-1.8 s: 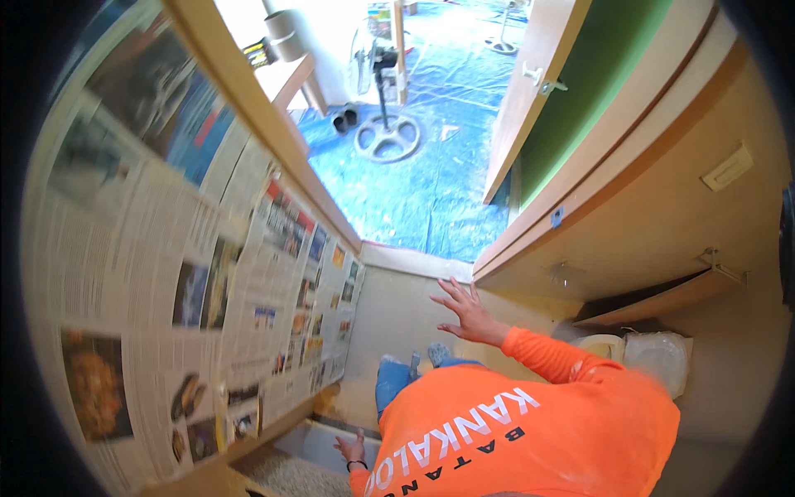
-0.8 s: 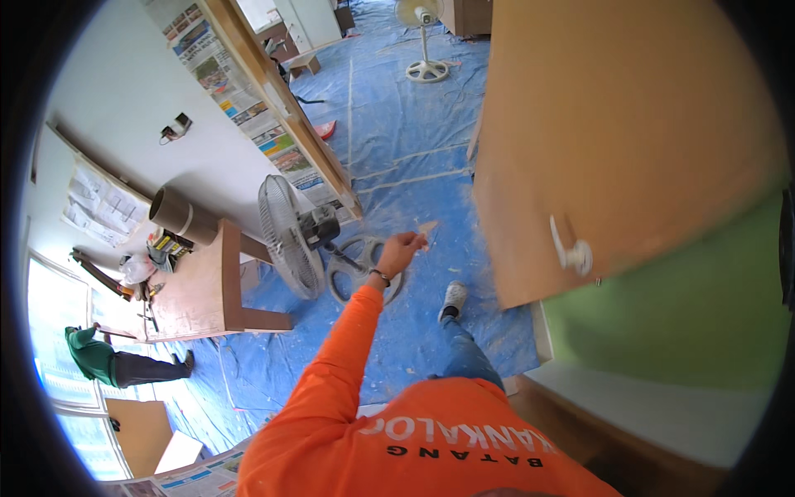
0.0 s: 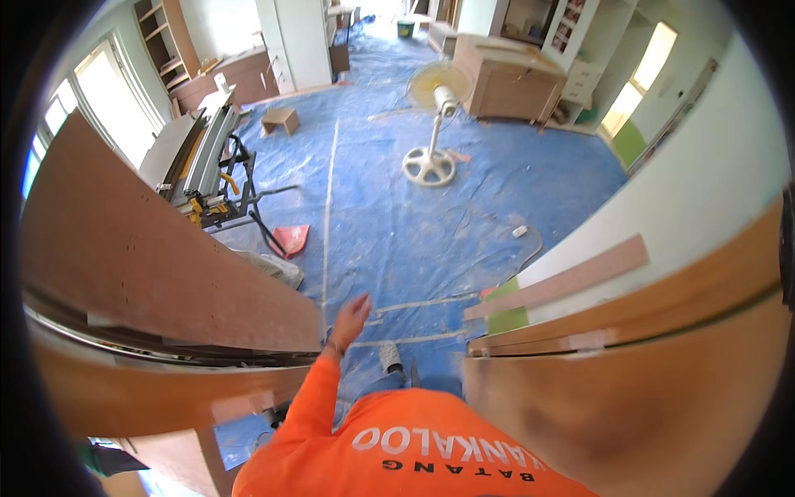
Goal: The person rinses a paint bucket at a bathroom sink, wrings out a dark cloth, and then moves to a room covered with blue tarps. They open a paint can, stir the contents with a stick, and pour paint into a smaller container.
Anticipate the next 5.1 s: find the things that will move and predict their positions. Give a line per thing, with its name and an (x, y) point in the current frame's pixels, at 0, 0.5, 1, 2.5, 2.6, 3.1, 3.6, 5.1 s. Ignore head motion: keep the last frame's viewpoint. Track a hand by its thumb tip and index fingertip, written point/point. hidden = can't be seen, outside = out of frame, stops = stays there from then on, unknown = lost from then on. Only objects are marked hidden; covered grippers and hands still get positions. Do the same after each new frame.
left hand: (365, 299)/(365, 284) (295, 119)/(320, 113) (303, 45)/(314, 42) (369, 21)/(369, 23) (377, 16)/(377, 17) (372, 43)/(370, 46) (394, 8)/(394, 10) (404, 28)/(404, 30)
right hand: (494, 397)/(494, 396) (458, 181)/(465, 173) (315, 48)/(320, 36) (413, 71)/(407, 77) (415, 65)/(411, 70) (433, 11)/(435, 12) (426, 21)/(428, 22) (412, 31)/(413, 31)

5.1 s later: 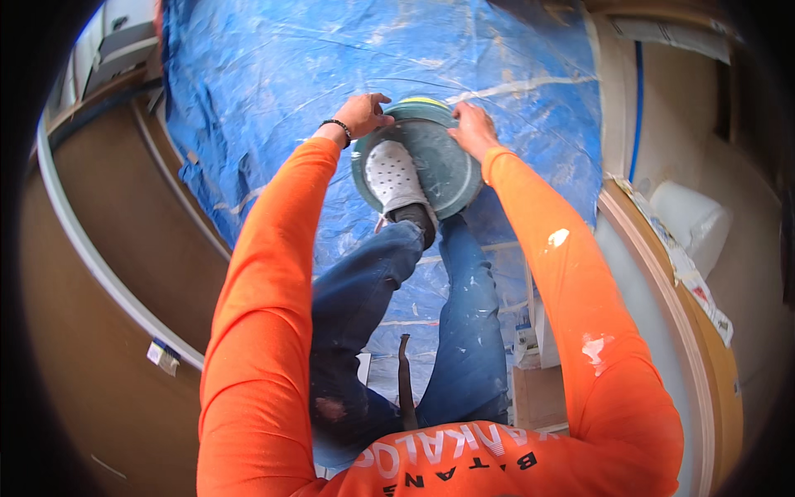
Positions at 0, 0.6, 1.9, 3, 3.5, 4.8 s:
green paint bucket with yellow label: (417, 155) (432, 155) (416, 133) (389, 121) (381, 124) (412, 86)
round green bucket lid: (419, 163) (421, 161) (404, 143) (372, 132) (363, 124) (418, 87)
left hand: (390, 120)/(388, 101) (375, 177)/(361, 174) (361, 159)/(351, 149) (357, 160)/(345, 163) (356, 185)/(350, 178) outside
right hand: (450, 130)/(456, 115) (479, 154)/(492, 139) (458, 177)/(458, 184) (464, 110)/(484, 100) (424, 94)/(440, 76) outside/(487, 4)

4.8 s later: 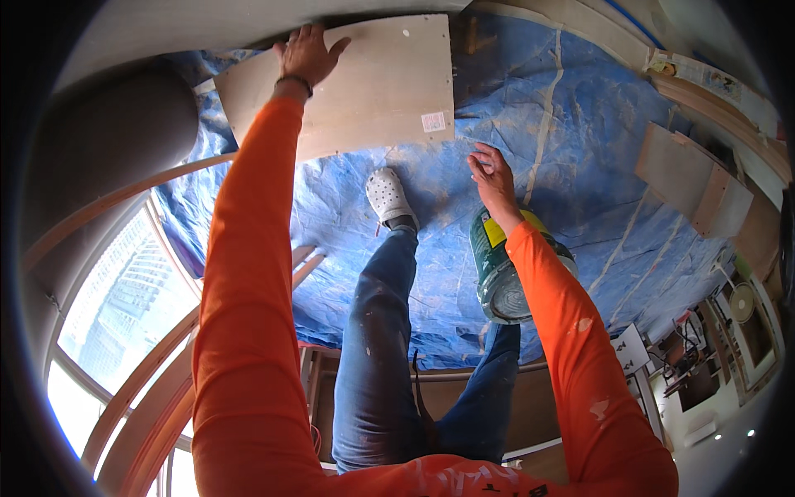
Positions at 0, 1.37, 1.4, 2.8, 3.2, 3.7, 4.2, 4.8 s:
wooden toolbox with hinged lid: (342, 87) (344, 142) (350, 140) (359, 141) (373, 129) (374, 133) (348, 147) (346, 138)
red and white plastic bag: hidden (352, 92) (351, 82) (330, 97) (324, 90) (309, 81) (319, 77) (319, 77)
left hand: (347, 40)/(322, 27) (327, 103)/(334, 89) (327, 93)/(333, 81) (411, 118)/(403, 89) (399, 97)/(402, 71) (386, 76)/(397, 68) (417, 113)/(419, 96) (409, 120)/(409, 103)
right hand: (468, 157)/(475, 146) (417, 240)/(419, 196) (420, 238)/(422, 193) (405, 237)/(406, 192) (402, 235)/(405, 194) (406, 231)/(409, 185) (410, 238)/(410, 194) (411, 231)/(413, 190)

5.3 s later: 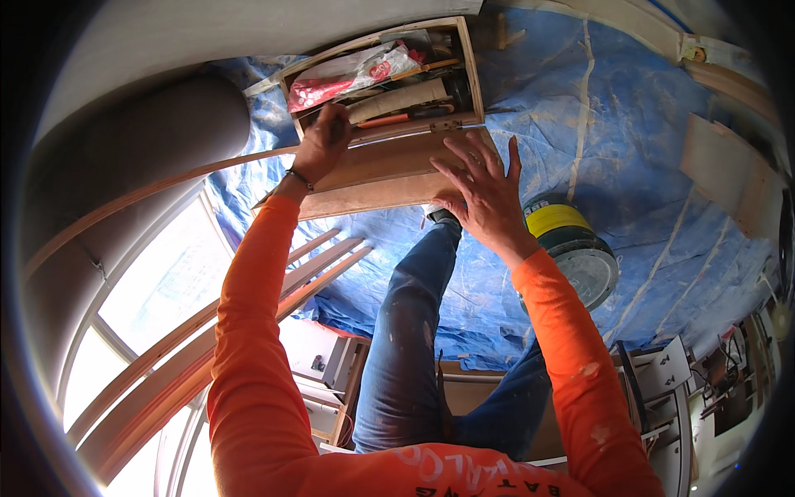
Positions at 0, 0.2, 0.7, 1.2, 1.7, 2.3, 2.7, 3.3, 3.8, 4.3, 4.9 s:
claw hammer with wooden handle: (354, 118) (299, 118) (168, 229) (180, 292) (528, 404) (632, 376) (605, 286) (589, 280) (596, 289) stops
wooden toolbox with hinged lid: (383, 124) (384, 127) (356, 112) (382, 89) stops
left hand: (346, 123)/(341, 114) (266, 95)/(255, 104) (78, 337)/(94, 310) (102, 439)/(97, 368) (461, 491)/(480, 476) (602, 438)/(597, 427) (593, 342)/(596, 322) (573, 336)/(574, 316) (580, 348)/(577, 331) (579, 347)/(576, 331) (582, 352)/(585, 330)
right hand: (437, 203)/(437, 163) (442, 208)/(441, 169) (424, 134)/(426, 88) (419, 139)/(389, 156) (607, 303)/(611, 285) (677, 322)/(680, 306) (620, 264)/(625, 247) (616, 240)/(611, 229) (622, 235)/(615, 231) (621, 235)/(613, 227) (612, 232)/(610, 225)

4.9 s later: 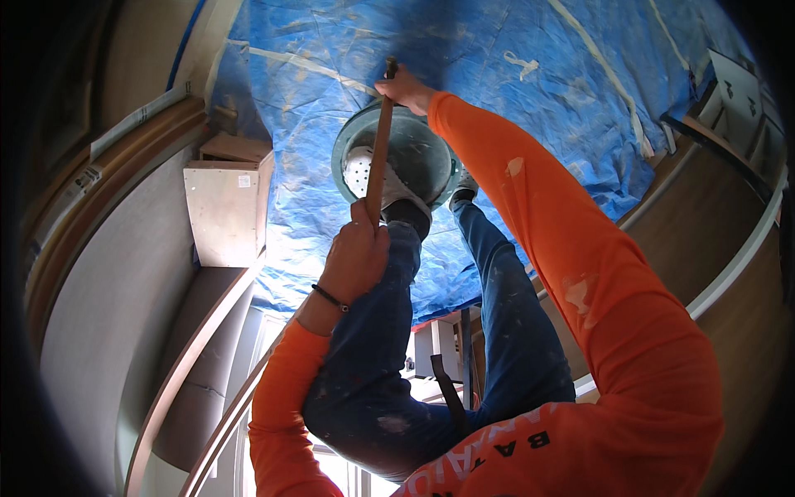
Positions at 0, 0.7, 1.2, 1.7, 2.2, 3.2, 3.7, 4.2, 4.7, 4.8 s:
round green bucket lid: (396, 158) (396, 158) (396, 158) (396, 158) (396, 158) (396, 158) (394, 166) (390, 176) (367, 247) (361, 252)
claw hammer with wooden handle: (379, 155) (367, 177) (378, 172) (377, 159) (375, 157) (363, 191) (361, 199) (301, 212) (262, 312) (260, 311)
left hand: (382, 229)/(365, 209) (363, 244)/(349, 217) (399, 171)/(395, 172) (395, 167)/(386, 163) (393, 171)/(384, 162) (379, 207)/(373, 198) (378, 191)/(370, 188) (319, 186)/(312, 181) (266, 295)/(270, 294) (263, 293)/(267, 293)
right hand: (373, 86)/(386, 76) (376, 91)/(391, 74) (378, 81)/(381, 75) (382, 84)/(383, 78) (381, 83)/(381, 81) (369, 107)/(373, 99) (399, 127)/(405, 110) (398, 139)/(397, 125) (389, 263)/(384, 256) (387, 276)/(380, 268)

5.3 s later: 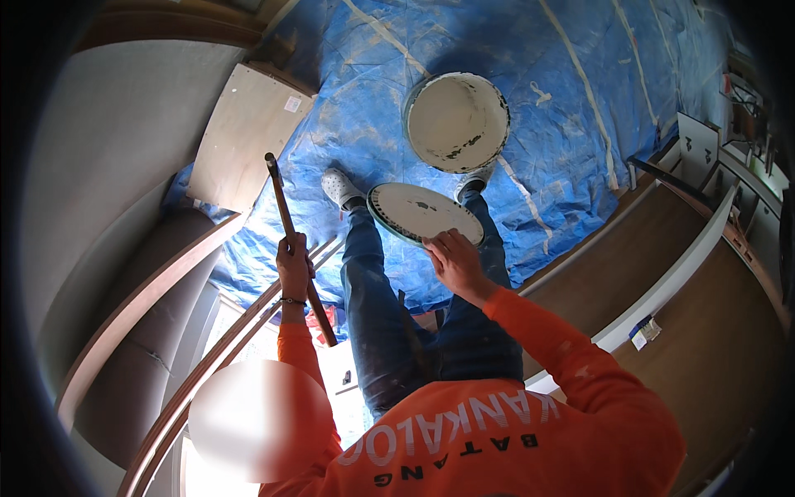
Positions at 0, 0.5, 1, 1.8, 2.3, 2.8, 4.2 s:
round green bucket lid: (425, 216) (350, 138) (370, 106) (347, 102) (348, 98) (345, 92) (363, 118)
claw hammer with wooden handle: (296, 246) (278, 240) (209, 137) (239, 174) (250, 154) (245, 139) hidden
wooden toolbox with hinged lid: (248, 137) (248, 137) (248, 137) (244, 157) (272, 149) (272, 149) (242, 139)
left hand: (301, 233)/(302, 238) (289, 230)/(292, 235) (218, 139)/(209, 136) (260, 179)/(252, 174) (263, 148)/(258, 142) (293, 164)/(282, 149) (220, 142)/(197, 146)
right hand: (432, 251)/(428, 240) (362, 145)/(366, 137) (384, 106)/(385, 98) (361, 110)/(359, 92) (352, 119)/(356, 104) (355, 113)/(359, 96) (389, 129)/(392, 114)

